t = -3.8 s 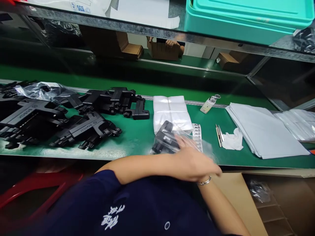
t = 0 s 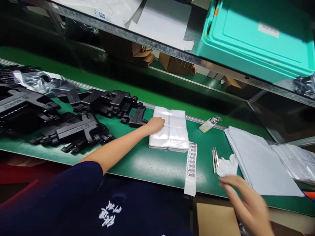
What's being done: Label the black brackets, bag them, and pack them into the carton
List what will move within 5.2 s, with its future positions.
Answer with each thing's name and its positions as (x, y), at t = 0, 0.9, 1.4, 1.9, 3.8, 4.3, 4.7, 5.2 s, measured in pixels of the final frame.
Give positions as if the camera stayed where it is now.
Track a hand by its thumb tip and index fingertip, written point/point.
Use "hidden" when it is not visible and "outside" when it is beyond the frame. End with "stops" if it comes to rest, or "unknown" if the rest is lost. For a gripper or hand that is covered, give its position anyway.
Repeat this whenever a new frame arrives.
stack of clear plastic bags: (169, 129) (169, 129) (164, 133) (166, 141) (169, 120) (164, 131) (174, 130) (172, 130)
white plastic tie string: (170, 126) (167, 130) (167, 134) (166, 141) hidden (170, 126) (178, 124) (174, 128)
left hand: (163, 125)/(162, 128) (160, 135)/(161, 137) (159, 137)/(161, 140) (157, 143)/(159, 144) (164, 127)/(167, 126) (154, 117)/(159, 119) unknown
right hand: (225, 183)/(219, 182) (169, 129)/(168, 130) (151, 119)/(156, 119) (159, 123)/(163, 121) unknown

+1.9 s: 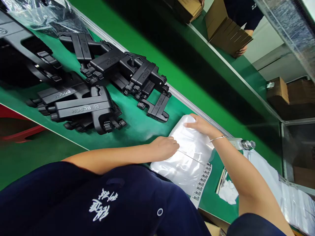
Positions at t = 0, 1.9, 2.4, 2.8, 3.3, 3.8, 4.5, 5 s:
stack of clear plastic bags: (186, 155) (196, 126) (186, 138) (195, 137) stops
white plastic tie string: (186, 155) hidden (194, 135) (201, 133) (196, 137) (197, 135) (199, 140) (221, 156)
left hand: (174, 149)/(174, 150) (188, 133)/(190, 130) (180, 116)/(185, 122) unknown

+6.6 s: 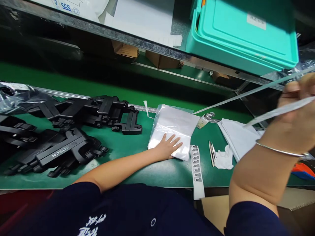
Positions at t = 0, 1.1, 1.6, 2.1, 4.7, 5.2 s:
left hand: (172, 158)/(182, 145) (214, 183)/(211, 155) unknown

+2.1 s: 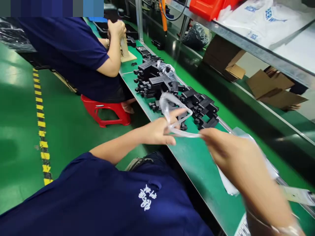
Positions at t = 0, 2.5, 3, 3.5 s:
stack of clear plastic bags: (241, 154) (234, 161) (237, 162) (251, 164)
strip of barcode labels: (243, 228) (243, 228) (243, 228) (248, 234)
left hand: (184, 146)/(187, 125) (211, 156)/(215, 156) (237, 154)/(235, 151) (235, 172)/(244, 164)
right hand: (208, 147)/(205, 152) (261, 178)/(260, 178) unknown

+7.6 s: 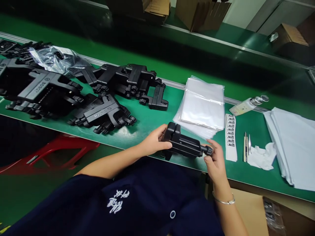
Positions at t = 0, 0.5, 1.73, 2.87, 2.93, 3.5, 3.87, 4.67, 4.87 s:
black plastic bracket: (185, 143) (176, 142) (186, 138) (174, 122) (175, 120) (199, 142) (196, 145) (188, 144) (187, 144)
left hand: (174, 145)/(174, 131) (174, 149)/(172, 130) (180, 127)/(182, 125) (159, 110)/(167, 114) (158, 108)/(167, 113) (198, 153)/(207, 124) (202, 135)/(202, 126) (176, 134)/(179, 138) (174, 133)/(176, 138)
right hand: (203, 156)/(205, 141) (210, 153)/(201, 150) (209, 146)/(207, 143) (185, 153)/(180, 142) (178, 157)/(174, 146) (213, 141)/(198, 138) (211, 146)/(194, 137) (208, 150)/(202, 147) (206, 148)/(200, 147)

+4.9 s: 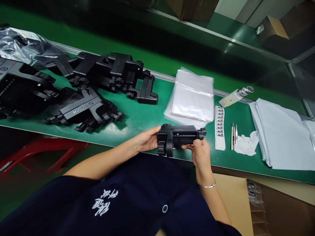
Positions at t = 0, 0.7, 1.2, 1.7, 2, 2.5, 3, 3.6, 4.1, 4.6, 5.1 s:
strip of barcode labels: (220, 128) (220, 128) (218, 127) (213, 139) (211, 142) (213, 136) stops
black plastic bracket: (179, 137) (158, 132) (158, 127) (153, 124) (153, 124) (153, 124) (170, 134) stops
small barcode label: hidden hidden hidden (215, 141) (215, 143) (207, 140) (171, 135) stops
left hand: (164, 126)/(167, 132) (162, 118)/(163, 115) (172, 127)/(173, 117) (216, 144)/(218, 138) (217, 145)/(216, 142) (185, 135)/(190, 127) (163, 129)/(169, 123) (164, 129)/(170, 123) (164, 130)/(169, 123) (164, 143)/(169, 139) (169, 132)/(172, 126)
right hand: (195, 139)/(190, 139) (210, 138)/(210, 132) (217, 141)/(223, 143) (220, 149)/(219, 149) (219, 147)/(216, 145) (213, 147)/(210, 141) (176, 132)/(176, 137) (175, 131)/(175, 137) (175, 132)/(174, 137) (181, 139)/(181, 128) (180, 139)/(181, 126)

